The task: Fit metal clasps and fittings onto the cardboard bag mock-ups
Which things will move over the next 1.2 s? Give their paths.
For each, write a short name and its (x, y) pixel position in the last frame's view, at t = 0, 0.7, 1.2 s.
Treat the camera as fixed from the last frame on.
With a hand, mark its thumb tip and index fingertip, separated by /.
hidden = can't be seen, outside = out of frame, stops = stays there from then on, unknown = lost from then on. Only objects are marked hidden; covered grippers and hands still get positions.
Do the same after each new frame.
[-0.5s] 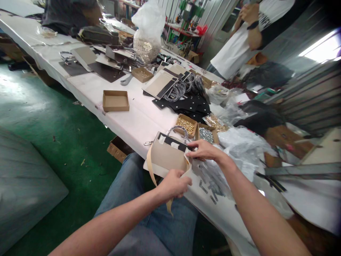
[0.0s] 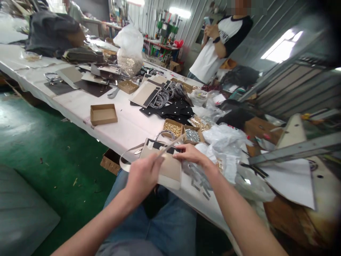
beige tape strip: (160, 154) (92, 169) hidden
left hand: (162, 159)/(161, 165) (102, 168)/(100, 171) (96, 165)/(84, 167)

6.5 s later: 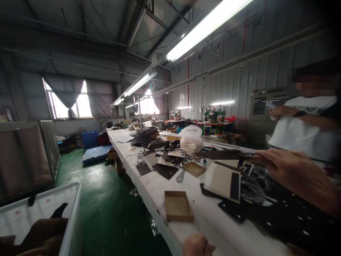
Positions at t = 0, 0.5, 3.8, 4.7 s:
dark brown bag panel with handle: (226, 155) (283, 198) outside outside
left hand: (216, 248)/(207, 251) (243, 255)/(219, 227) outside unknown
right hand: (264, 165)/(257, 159) outside unknown

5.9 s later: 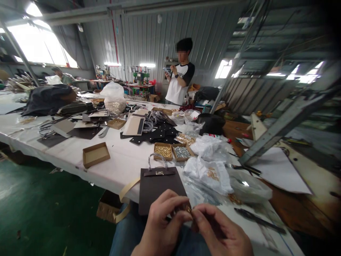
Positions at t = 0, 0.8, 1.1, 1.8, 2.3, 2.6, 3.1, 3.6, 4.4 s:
small gold clasp: (189, 210) (178, 212) (180, 218) (178, 226) (177, 229) (177, 231) (174, 233) (177, 235) (176, 236)
left hand: (190, 213)/(194, 205) (173, 213)/(179, 210) (175, 218)/(181, 217) (177, 229)/(178, 227) (177, 230)/(179, 227) (178, 233)/(178, 230) (173, 233)/(176, 231) (176, 238)/(180, 235) (176, 237)/(179, 235)
right hand: (195, 214)/(193, 217) (183, 223)/(178, 217) (185, 227)/(183, 218) (185, 230)/(182, 228) (185, 235)/(181, 232) (185, 236)/(182, 240) (185, 241)/(182, 232) (184, 238)/(182, 236) (183, 237)/(180, 239)

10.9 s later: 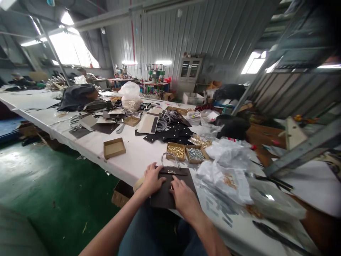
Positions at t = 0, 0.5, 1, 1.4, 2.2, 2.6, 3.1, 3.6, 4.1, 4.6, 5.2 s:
dark brown bag panel with handle: (172, 187) (169, 187) (169, 185) (174, 196) (175, 202) (174, 202) (173, 203) stops
small gold clasp: (191, 193) (179, 174) (175, 182) (185, 170) (177, 182) (176, 183) (174, 183) (174, 183) (174, 184) stops
left hand: (164, 179)/(164, 167) (161, 172)/(158, 170) (162, 170)/(161, 159) (161, 174)/(163, 171) (164, 175)/(164, 173) (164, 174)/(164, 173) (165, 175)/(164, 174) (166, 174)/(164, 173) (166, 175)/(165, 174) (168, 183)/(166, 176) (169, 184)/(167, 176)
right hand: (175, 188)/(171, 187) (178, 177)/(178, 174) (175, 183)/(173, 182) (183, 170)/(183, 168) (179, 183)/(177, 177) (178, 184)/(175, 182) (178, 185)/(172, 187) (177, 185)/(173, 188) (175, 186)/(176, 191) (178, 186)/(177, 193) (178, 187)/(177, 193)

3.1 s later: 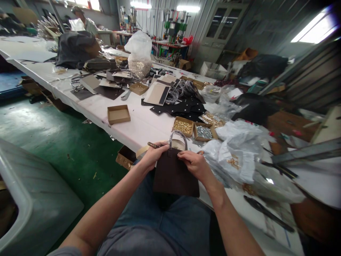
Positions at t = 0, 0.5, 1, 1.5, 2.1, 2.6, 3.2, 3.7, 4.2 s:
dark brown bag panel with handle: (176, 172) (175, 172) (176, 173) (176, 173) (176, 174) (178, 172) (182, 177) (183, 186) (180, 187)
small gold clasp: (178, 155) (178, 155) (178, 156) (179, 156) (179, 157) (182, 161) (185, 173) (185, 179) (185, 184)
left hand: (171, 146)/(169, 145) (172, 146)/(170, 145) (172, 147)/(170, 146) (172, 154)/(171, 147) (173, 156)/(173, 148) (174, 158)/(172, 149) (179, 169)/(174, 162) (180, 174)/(170, 169) (177, 177)/(170, 172)
right hand: (182, 158)/(176, 158) (181, 157)/(176, 159) (179, 158)/(178, 162) (181, 158)/(179, 164) (182, 159)/(180, 164) (186, 157)/(195, 146) (188, 171)/(189, 170) (190, 177)/(186, 175) (186, 176)/(186, 176)

